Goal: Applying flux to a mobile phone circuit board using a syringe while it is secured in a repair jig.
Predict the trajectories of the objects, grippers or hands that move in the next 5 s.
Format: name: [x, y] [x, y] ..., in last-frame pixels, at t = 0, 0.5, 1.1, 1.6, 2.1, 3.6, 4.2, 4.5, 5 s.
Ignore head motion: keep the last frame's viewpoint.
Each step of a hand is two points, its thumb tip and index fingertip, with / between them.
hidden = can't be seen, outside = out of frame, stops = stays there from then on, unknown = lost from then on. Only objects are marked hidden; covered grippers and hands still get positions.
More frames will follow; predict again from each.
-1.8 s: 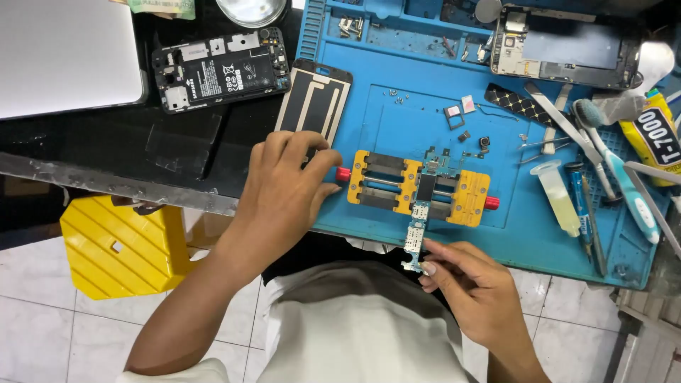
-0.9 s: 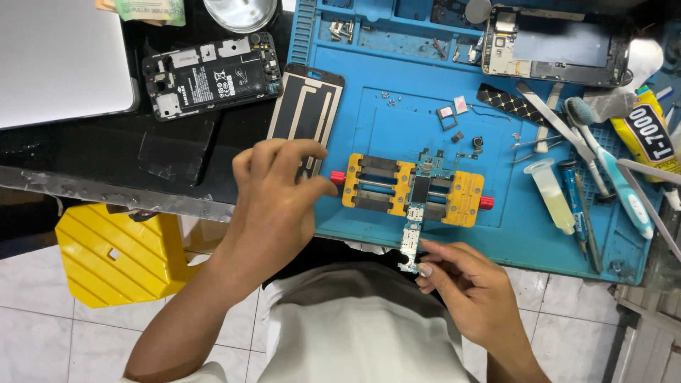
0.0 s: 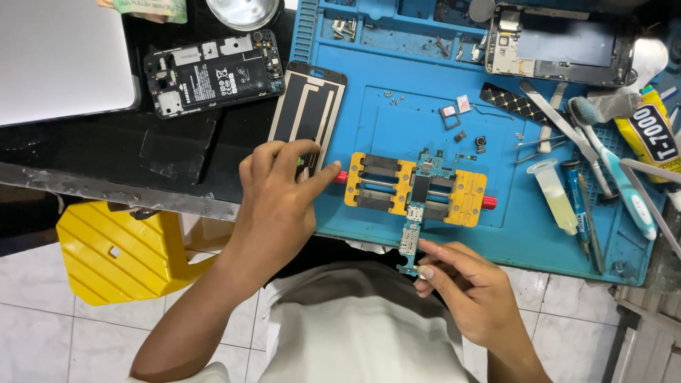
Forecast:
left hand: [295, 184]/[336, 170] [295, 190]/[336, 169] [283, 198]/[332, 161] [286, 196]/[336, 171] [286, 197]/[337, 173] [287, 195]/[337, 170] [289, 194]/[338, 172] [294, 192]/[338, 172] [285, 198]/[337, 170]

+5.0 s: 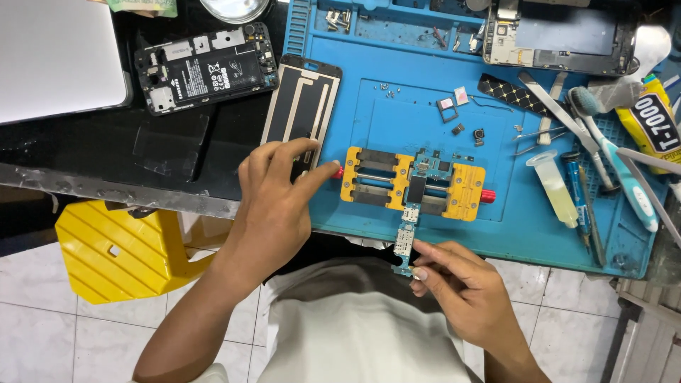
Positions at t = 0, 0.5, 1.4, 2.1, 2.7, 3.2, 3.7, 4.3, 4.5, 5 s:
left hand: [281, 195]/[333, 166] [281, 194]/[332, 165] [284, 194]/[334, 162] [286, 186]/[336, 161] [287, 191]/[340, 167] [330, 174]/[341, 167] [325, 178]/[341, 168] [334, 174]/[339, 168] stops
right hand: [421, 276]/[415, 241] [423, 276]/[415, 242] [425, 275]/[417, 242] [426, 276]/[419, 241] [426, 278]/[419, 242] [414, 284]/[418, 240] [412, 284]/[420, 238] [409, 286]/[422, 237] [412, 285]/[423, 238] [415, 281]/[428, 235]

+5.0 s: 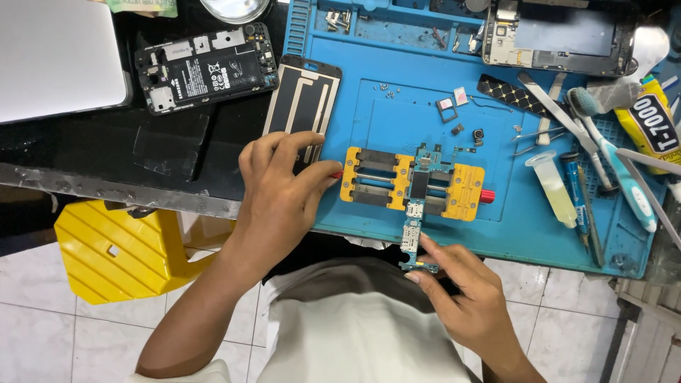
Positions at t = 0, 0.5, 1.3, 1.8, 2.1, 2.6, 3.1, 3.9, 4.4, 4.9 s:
left hand: [330, 176]/[336, 170] [333, 175]/[337, 171] [338, 176]/[336, 171] [334, 174]/[322, 183] [338, 177]/[331, 179] [339, 178]/[336, 168] stops

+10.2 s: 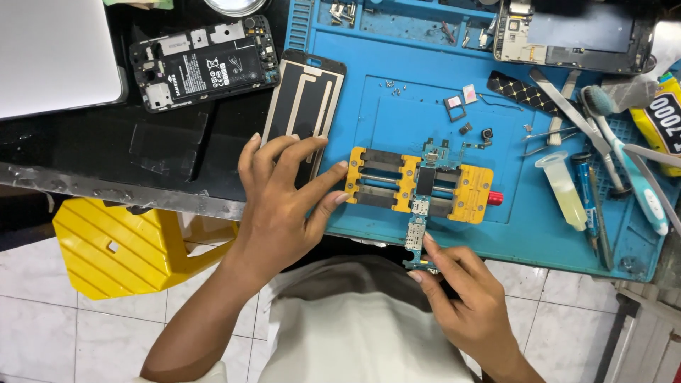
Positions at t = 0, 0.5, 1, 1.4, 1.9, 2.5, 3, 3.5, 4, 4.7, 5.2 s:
left hand: [344, 191]/[346, 170] [345, 195]/[344, 168] [350, 203]/[341, 159] [349, 199]/[345, 168] [346, 198]/[345, 174] [345, 200]/[344, 171] [347, 206]/[343, 170] [350, 205]/[341, 170] [347, 198]/[340, 164] stops

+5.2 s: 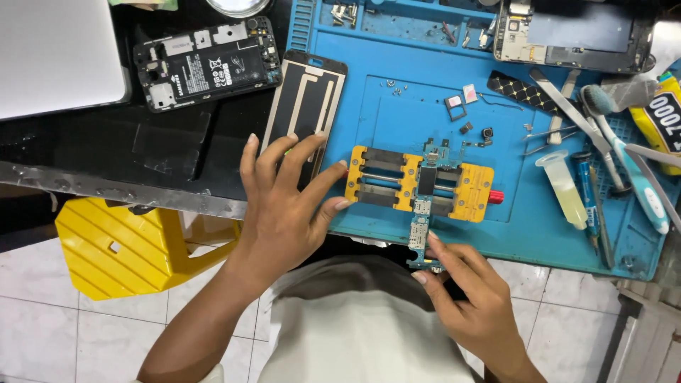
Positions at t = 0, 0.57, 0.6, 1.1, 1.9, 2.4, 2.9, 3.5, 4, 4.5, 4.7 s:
left hand: [348, 196]/[344, 169] [342, 193]/[343, 168] [340, 190]/[342, 167] [330, 172]/[342, 171] [338, 175]/[347, 168] [340, 174]/[344, 170] [341, 185]/[345, 164] [331, 176]/[344, 164] [331, 177]/[342, 165] [336, 171]/[340, 164] [335, 181]/[338, 159]

